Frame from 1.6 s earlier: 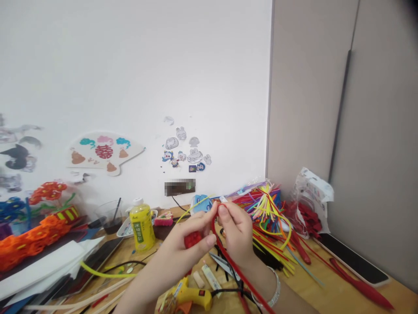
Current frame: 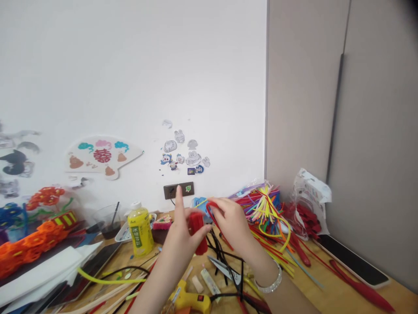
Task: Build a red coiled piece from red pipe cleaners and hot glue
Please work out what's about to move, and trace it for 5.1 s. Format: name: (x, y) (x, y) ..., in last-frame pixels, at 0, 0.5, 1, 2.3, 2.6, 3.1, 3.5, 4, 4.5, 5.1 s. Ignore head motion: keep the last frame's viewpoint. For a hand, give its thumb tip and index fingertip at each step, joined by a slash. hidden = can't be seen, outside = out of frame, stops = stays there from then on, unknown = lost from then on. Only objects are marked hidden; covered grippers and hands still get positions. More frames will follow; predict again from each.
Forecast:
red coiled pipe cleaner tube: (197, 231) (196, 225) (186, 220) (196, 220) (195, 225) (195, 225) (198, 230) (191, 228) (181, 224) (181, 226)
red pipe cleaner with spiral end: (213, 208) (211, 222) (200, 212) (203, 217) (202, 215) (202, 215) (206, 235) (201, 226) (205, 219) (201, 221)
left hand: (206, 221)/(179, 190) (208, 221)/(209, 218) (196, 208)/(184, 195) (205, 219)/(207, 216) (201, 214)/(208, 203) (201, 211)/(207, 211) (200, 209)/(204, 223) (201, 222)/(204, 227) (200, 217)/(199, 220) (202, 217)/(199, 222)
right hand: (213, 206)/(204, 201) (208, 228)/(211, 234) (198, 216)/(190, 211) (210, 216)/(194, 201) (209, 216)/(192, 203) (209, 218)/(191, 203) (209, 221)/(189, 208) (210, 226)/(190, 217) (213, 213)/(196, 207) (212, 214)/(202, 217)

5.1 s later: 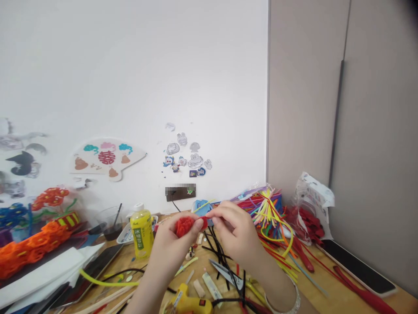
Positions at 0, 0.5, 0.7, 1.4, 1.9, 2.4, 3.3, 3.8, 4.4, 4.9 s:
red coiled pipe cleaner tube: (185, 228) (191, 230) (189, 233) (193, 243) (191, 253) (197, 244) (186, 237) (188, 230) stops
red pipe cleaner with spiral end: (204, 223) (206, 222) (204, 225) (211, 238) (214, 253) (208, 225) (199, 222) (211, 220) (205, 213) (205, 215)
left hand: (205, 219)/(202, 224) (206, 212)/(204, 228) (205, 213)/(203, 226) (212, 238)/(206, 256) (215, 259)/(210, 269) (208, 213)/(207, 227) (198, 209)/(198, 222) (207, 216)/(204, 230) (203, 212)/(200, 216) (205, 215)/(202, 224)
right hand: (215, 217)/(205, 219) (213, 218)/(208, 221) (207, 227)/(201, 222) (212, 243)/(211, 236) (218, 265)/(209, 254) (212, 228)/(207, 226) (211, 235)/(215, 240) (220, 215)/(223, 212) (209, 216)/(209, 225) (210, 215)/(209, 223)

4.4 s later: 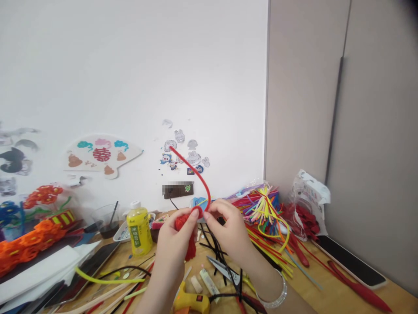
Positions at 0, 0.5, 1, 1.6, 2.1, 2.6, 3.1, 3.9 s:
red coiled pipe cleaner tube: (185, 230) (186, 229) (192, 237) (191, 228) (200, 231) (201, 234) (197, 239) (186, 231)
red pipe cleaner with spiral end: (202, 210) (202, 212) (203, 223) (207, 211) (207, 218) (207, 221) (209, 231) (203, 222)
left hand: (200, 209)/(197, 213) (202, 212)/(200, 222) (204, 230)/(206, 237) (202, 214)/(206, 217) (204, 222)/(210, 227) (208, 228)/(212, 241) (213, 236)/(213, 249) (201, 223)/(199, 238)
right hand: (206, 213)/(206, 222) (207, 213)/(206, 220) (207, 227)/(208, 237) (209, 211)/(209, 223) (216, 219)/(214, 229) (222, 236)/(212, 235) (212, 242)/(216, 251) unknown

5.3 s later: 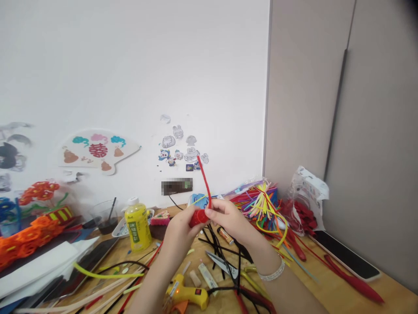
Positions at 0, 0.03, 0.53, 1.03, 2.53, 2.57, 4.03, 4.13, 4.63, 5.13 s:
red coiled pipe cleaner tube: (195, 220) (195, 220) (200, 223) hidden (154, 281) (155, 281) (149, 291) (148, 292) (153, 287) (158, 288)
red pipe cleaner with spiral end: (203, 215) (203, 215) (205, 210) (204, 210) (175, 274) (175, 276) (167, 288) (166, 289) (172, 280) (176, 284)
left hand: (205, 220)/(207, 215) (206, 221)/(207, 215) (202, 209)/(206, 220) unknown
right hand: (204, 210)/(205, 216) (204, 210)/(206, 217) (203, 209)/(207, 218) (202, 207)/(205, 218) (177, 276)/(177, 280) (177, 279)/(177, 283) (179, 293)/(165, 284) (178, 296)/(164, 287) (183, 283)/(171, 274) (182, 287)/(167, 277)

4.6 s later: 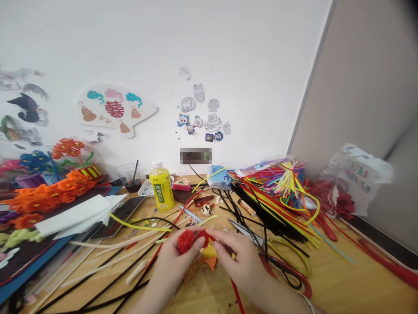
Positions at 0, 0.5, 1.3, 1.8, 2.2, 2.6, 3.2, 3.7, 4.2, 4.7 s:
red coiled pipe cleaner tube: (185, 242) (190, 244) (190, 248) (191, 252) (194, 254) (199, 257) (194, 250) (189, 250) (192, 246) (196, 249)
red pipe cleaner with spiral end: (204, 239) (208, 243) (207, 248) (207, 254) (208, 259) (211, 254) (209, 246) (205, 245) (209, 248) (210, 245)
left hand: (206, 237)/(205, 232) (207, 240)/(208, 240) (208, 241)/(206, 249) (207, 241)/(206, 250) (208, 252)/(203, 266) (210, 256)/(212, 266) (217, 245)/(212, 263) (211, 241)/(209, 263) (213, 240)/(209, 244) (216, 245)/(207, 262)
right hand: (216, 244)/(203, 234) (214, 247)/(199, 236) (217, 247)/(207, 249) (210, 247)/(212, 258) (214, 253)/(217, 261) (216, 253)/(217, 261) (215, 244)/(212, 257) (214, 255)/(201, 247) (218, 245)/(205, 241) (216, 245)/(213, 254)

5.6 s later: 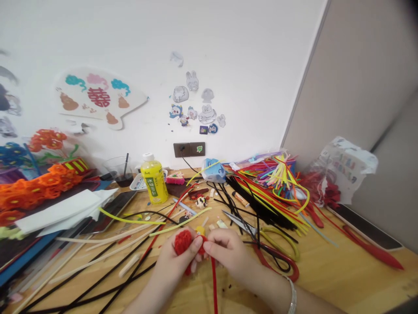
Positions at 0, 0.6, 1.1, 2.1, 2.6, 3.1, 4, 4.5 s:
red coiled pipe cleaner tube: (184, 244) (183, 240) (185, 246) (147, 213) (174, 230) (163, 222) (178, 229) (169, 222)
red pipe cleaner with spiral end: (203, 245) (203, 228) (200, 229) (157, 208) (183, 222) (174, 218) (186, 224) (177, 218)
yellow hot glue gun: (201, 234) (201, 234) (202, 232) (204, 229) (202, 232) (205, 228) (203, 228) (204, 224)
left hand: (206, 236)/(197, 248) (203, 234)/(197, 245) (205, 244)/(208, 232) (167, 205)/(165, 214) (190, 232)/(189, 235) (181, 224)/(174, 229) (193, 230)/(187, 239) (184, 223)/(184, 223)
right hand: (202, 243)/(209, 260) (205, 229)/(212, 247) (204, 233)/(205, 247) (212, 235)/(213, 226) (209, 239)/(208, 226) (212, 235)/(211, 222) (211, 236)/(209, 221) (214, 233)/(212, 217)

